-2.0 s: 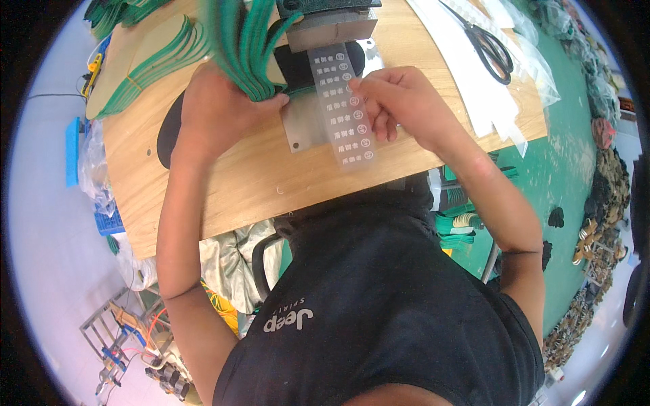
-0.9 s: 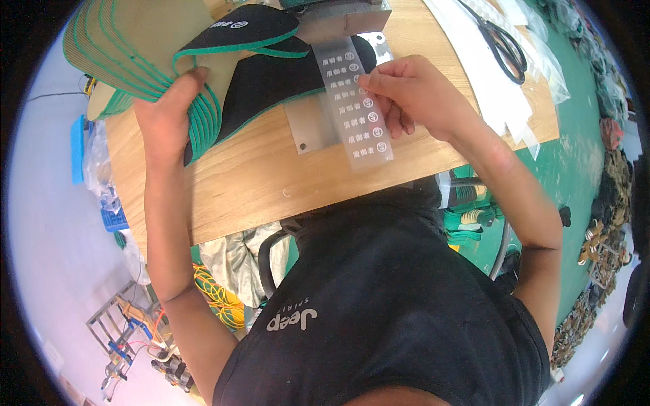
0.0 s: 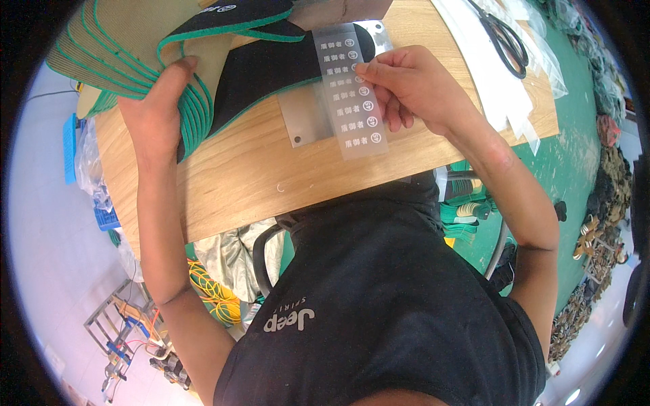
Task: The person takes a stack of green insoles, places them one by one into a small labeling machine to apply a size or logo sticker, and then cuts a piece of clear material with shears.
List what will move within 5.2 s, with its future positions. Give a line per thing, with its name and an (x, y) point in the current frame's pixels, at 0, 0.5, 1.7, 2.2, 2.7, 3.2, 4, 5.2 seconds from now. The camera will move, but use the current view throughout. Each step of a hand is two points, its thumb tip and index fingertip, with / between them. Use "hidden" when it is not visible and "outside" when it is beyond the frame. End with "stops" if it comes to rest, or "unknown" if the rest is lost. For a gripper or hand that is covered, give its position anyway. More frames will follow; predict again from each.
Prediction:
stack of black and green insoles: (195, 76) (195, 76) (271, 41) (216, 54) (193, 69) (197, 68) (233, 50) (193, 77)
clear strip of logo transfers: (349, 93) (349, 98) (346, 93) (371, 77) (353, 82) (355, 88) (398, 66) (343, 70)
left hand: (188, 60)/(176, 45) (190, 62)/(176, 49) (272, 84)/(248, 35) (229, 61)/(215, 42) (195, 60)/(181, 48) (195, 63)/(184, 49) (257, 86)/(243, 51) (187, 70)/(173, 58)
right hand: (360, 68)/(369, 94) (359, 67)/(368, 95) (359, 70)/(370, 97) (390, 53)/(387, 78) (363, 60)/(374, 88) (362, 61)/(373, 88) (416, 56)/(409, 74) (356, 65)/(370, 92)

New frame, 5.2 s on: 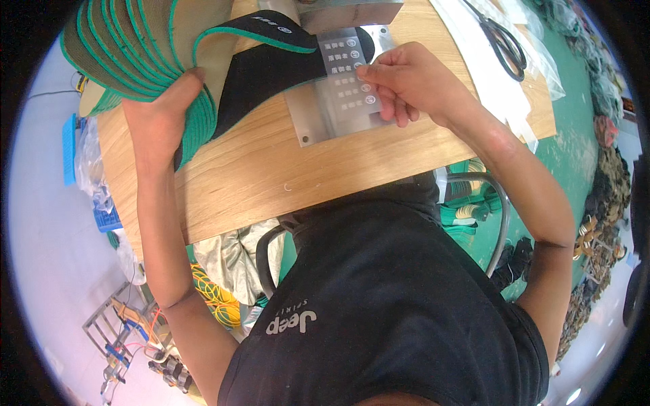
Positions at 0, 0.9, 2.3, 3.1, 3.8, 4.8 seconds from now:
stack of black and green insoles: (201, 76) (207, 72) (252, 9) (523, 68) (532, 30) (539, 65)
stack of black and green insoles: (97, 99) (97, 99) (97, 99) (97, 99) (131, 94) (135, 146)
clear strip of logo transfers: (348, 73) (349, 80) (436, 71) stops
yellow rubber band: hidden hidden hidden hidden (138, 98) (131, 184)
left hand: (196, 69)/(181, 57) (206, 72)/(190, 53) (197, 164)/(169, 93) (127, 98)/(114, 48) (113, 112)/(114, 75) (175, 208)/(120, 145)
right hand: (361, 68)/(375, 94) (363, 70)/(374, 95) (218, 214)/(171, 185) (544, 135)/(560, 90) (536, 15)/(530, 20) (189, 204)/(172, 174)

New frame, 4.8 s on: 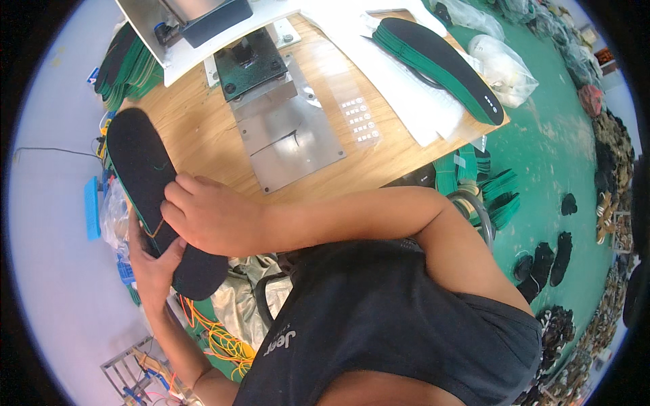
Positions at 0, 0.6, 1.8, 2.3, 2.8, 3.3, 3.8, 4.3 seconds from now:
stack of black and green insoles: (442, 63) (442, 63) (465, 69) (553, 102) (471, 38) (433, 58) stops
stack of black and green insoles: (157, 198) (218, 235) (160, 211) (160, 211) (160, 211) (160, 211) (198, 222) (249, 229)
yellow rubber band: (154, 230) (196, 239) (155, 198) (155, 198) (155, 198) (155, 198) (174, 205) (240, 256)
left hand: (184, 239)/(147, 197) (229, 259)/(200, 211) (371, 94)/(382, 78) (433, 87)/(436, 45) (418, 104)/(441, 60) (141, 210)/(130, 202) (191, 221)/(180, 220) (219, 271)/(200, 227)
right hand: (191, 233)/(180, 213) (240, 237)/(239, 227) (480, 76)/(477, 61) (564, 114)/(563, 95) (491, 45)/(474, 38) (428, 106)/(427, 88) (188, 203)/(182, 196) (298, 322)/(274, 321)

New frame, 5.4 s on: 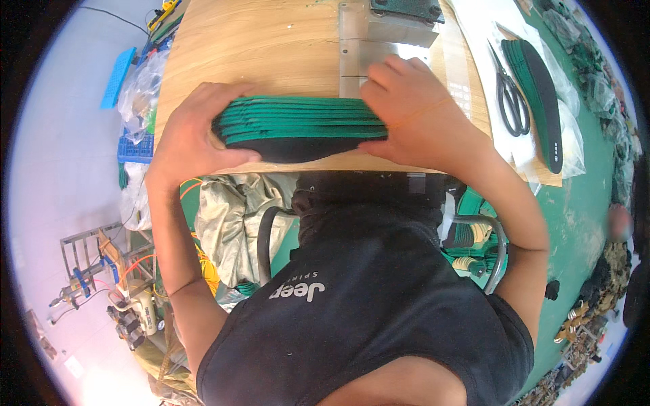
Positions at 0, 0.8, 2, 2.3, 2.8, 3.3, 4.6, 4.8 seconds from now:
stack of black and green insoles: (300, 128) (326, 111) (335, 116) (333, 111) (338, 120) (337, 120) (323, 68) (324, 62)
yellow rubber band: (432, 110) (461, 125) (460, 131) (463, 131) (467, 124) (464, 135) hidden hidden
left hand: (252, 154)/(256, 89) (263, 134)/(246, 85) (262, 138)/(241, 88) (249, 122)/(225, 81) (212, 89)/(228, 74) (255, 153)/(240, 83) (250, 94)/(234, 35) (251, 85)/(232, 27)
right hand: (373, 137)/(372, 101) (403, 134)/(406, 84) (412, 139)/(412, 79) (412, 129)/(415, 78) (429, 103)/(438, 74) (408, 159)/(414, 87) (409, 85)/(412, 49) (403, 72)/(409, 42)

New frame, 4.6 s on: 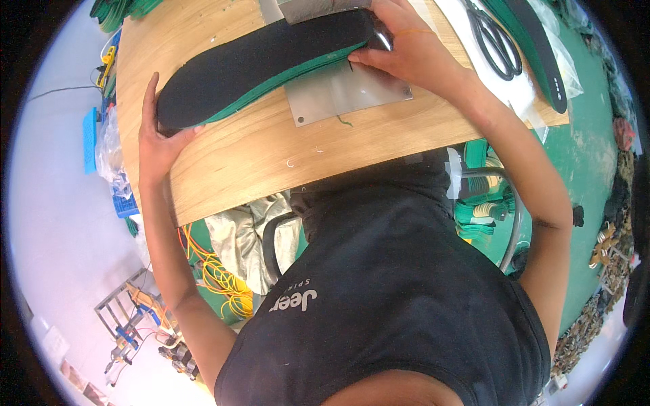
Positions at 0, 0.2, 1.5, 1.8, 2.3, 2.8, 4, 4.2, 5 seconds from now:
stack of black and green insoles: (262, 69) (262, 62) (259, 61) (260, 59) (262, 53) stops
clear strip of logo transfers: (424, 37) (424, 37) (424, 37) (424, 37) (424, 37) (441, 56) (388, 89) (408, 101) (430, 119)
black shears: (493, 39) (493, 39) (493, 39) (493, 39) (493, 39) (493, 39) (490, 170) (487, 164) (480, 169)
left hand: (201, 125)/(161, 73) (198, 115)/(156, 67) (198, 111)/(155, 65) (196, 108)/(155, 63) (138, 136)/(120, 118) (400, 86)/(409, 107) (386, 85)/(397, 94) (402, 96)/(411, 105) (428, 109)/(435, 119)
right hand: (366, 53)/(355, 11) (354, 41)/(348, 4) (372, 38)/(361, 1) (373, 36)/(362, 0) (444, 58)/(442, 28) (456, 98)/(460, 89) (501, 234)/(472, 141) (493, 233)/(470, 135) (492, 230)/(465, 137)

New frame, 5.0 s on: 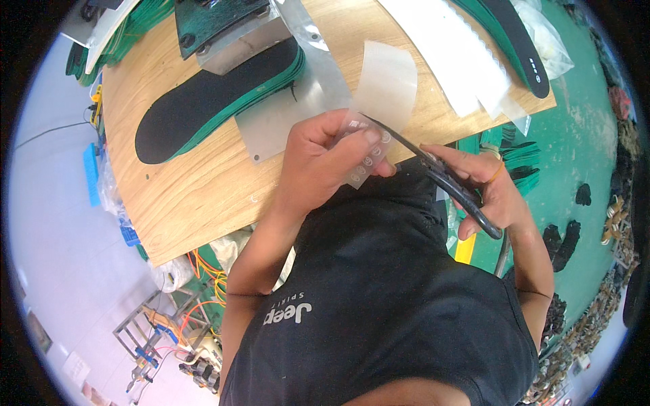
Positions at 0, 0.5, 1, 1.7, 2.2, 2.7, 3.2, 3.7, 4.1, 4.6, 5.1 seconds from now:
clear strip of logo transfers: (368, 144) (374, 162) (327, 127) (321, 162) (290, 111) (285, 82) (282, 83) (282, 82) (280, 79) (285, 84) (289, 106)
black shears: (445, 181) (443, 192) (491, 217) (440, 37) stops
left hand: (370, 131)/(383, 137) (381, 145)/(391, 151) (329, 112)/(336, 105) (293, 160)/(328, 142) (210, 110)/(185, 63) (229, 112)/(207, 65) (228, 107)/(206, 64) (228, 109)/(208, 67) (230, 108)/(207, 65) (234, 111)/(213, 62) (227, 109)/(210, 86)
right hand: (457, 248)/(428, 147) (447, 242)/(430, 155) (476, 248)/(485, 171) (352, 187)/(348, 155) (294, 108)/(307, 134) (290, 76)/(296, 98) (288, 78)/(298, 103) (289, 78)/(297, 104) (287, 76)/(297, 103) (288, 72)/(295, 95) (312, 114)/(318, 136)

